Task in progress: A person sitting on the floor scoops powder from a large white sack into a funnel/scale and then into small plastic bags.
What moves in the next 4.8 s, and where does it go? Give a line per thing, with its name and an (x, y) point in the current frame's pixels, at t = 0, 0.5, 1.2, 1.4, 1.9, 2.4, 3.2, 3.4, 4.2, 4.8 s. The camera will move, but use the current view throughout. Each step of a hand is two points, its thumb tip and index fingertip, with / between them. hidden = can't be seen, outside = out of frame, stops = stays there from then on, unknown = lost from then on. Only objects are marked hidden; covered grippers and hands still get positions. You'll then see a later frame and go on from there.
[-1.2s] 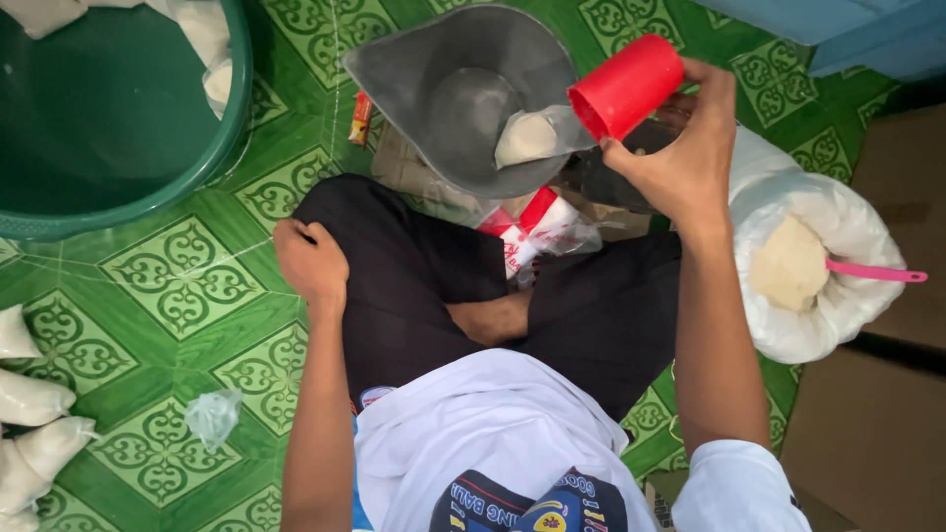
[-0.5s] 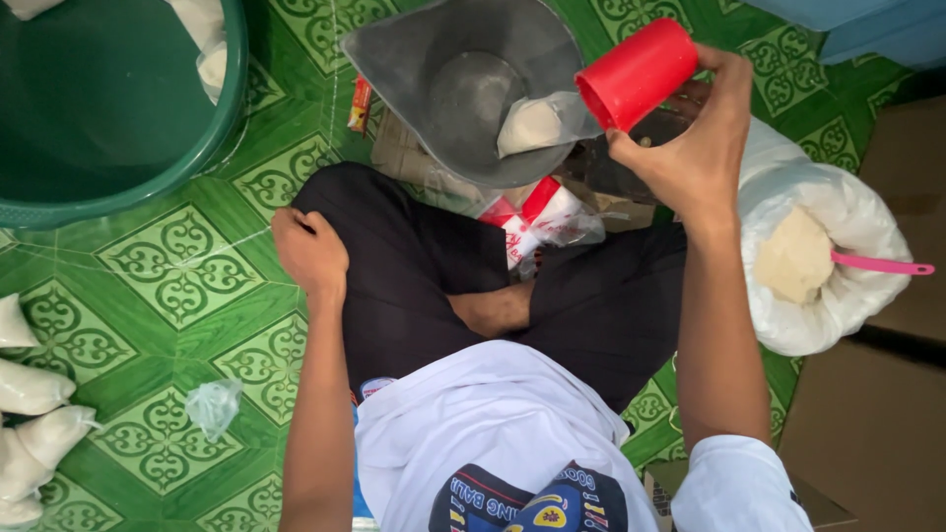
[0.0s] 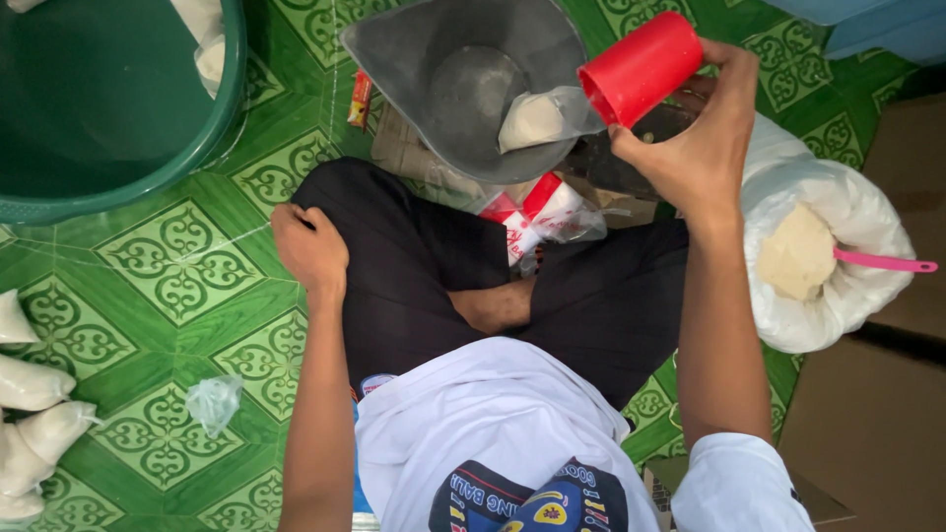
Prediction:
red plastic cup: (641, 69) (642, 69) (639, 73) (639, 72) (637, 73) (636, 73) (635, 73) (636, 74) (637, 74) (658, 93)
right hand: (617, 123)/(694, 50) (615, 122)/(693, 51) (616, 127)/(692, 57) (615, 127)/(690, 54) (613, 127)/(689, 55) (609, 129)/(688, 56) (608, 129)/(685, 55) (608, 127)/(686, 55) (607, 126)/(689, 52) (663, 126)/(700, 82)

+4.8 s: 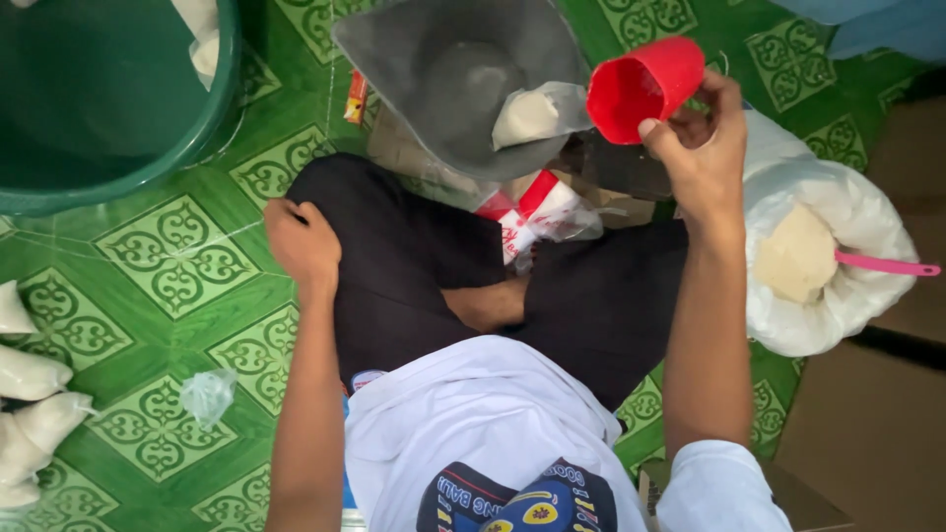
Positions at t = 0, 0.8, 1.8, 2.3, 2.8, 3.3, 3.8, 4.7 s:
red plastic cup: (645, 90) (831, 236) (851, 252) (831, 244) (851, 268) (836, 254) (846, 262) (892, 204)
left hand: (297, 210)/(299, 215) (268, 201)/(263, 220) (240, 193)/(244, 214) (246, 196)/(247, 219) (249, 194)/(248, 217) (255, 196)/(256, 217) (252, 199)/(251, 214) (280, 211)/(281, 226)
right hand: (649, 123)/(687, 80) (835, 254)/(847, 247) (818, 246)/(886, 257) (805, 267)/(867, 240) (825, 266)/(868, 284) (834, 252)/(838, 269) (865, 278)/(851, 284) (928, 216)/(915, 210)

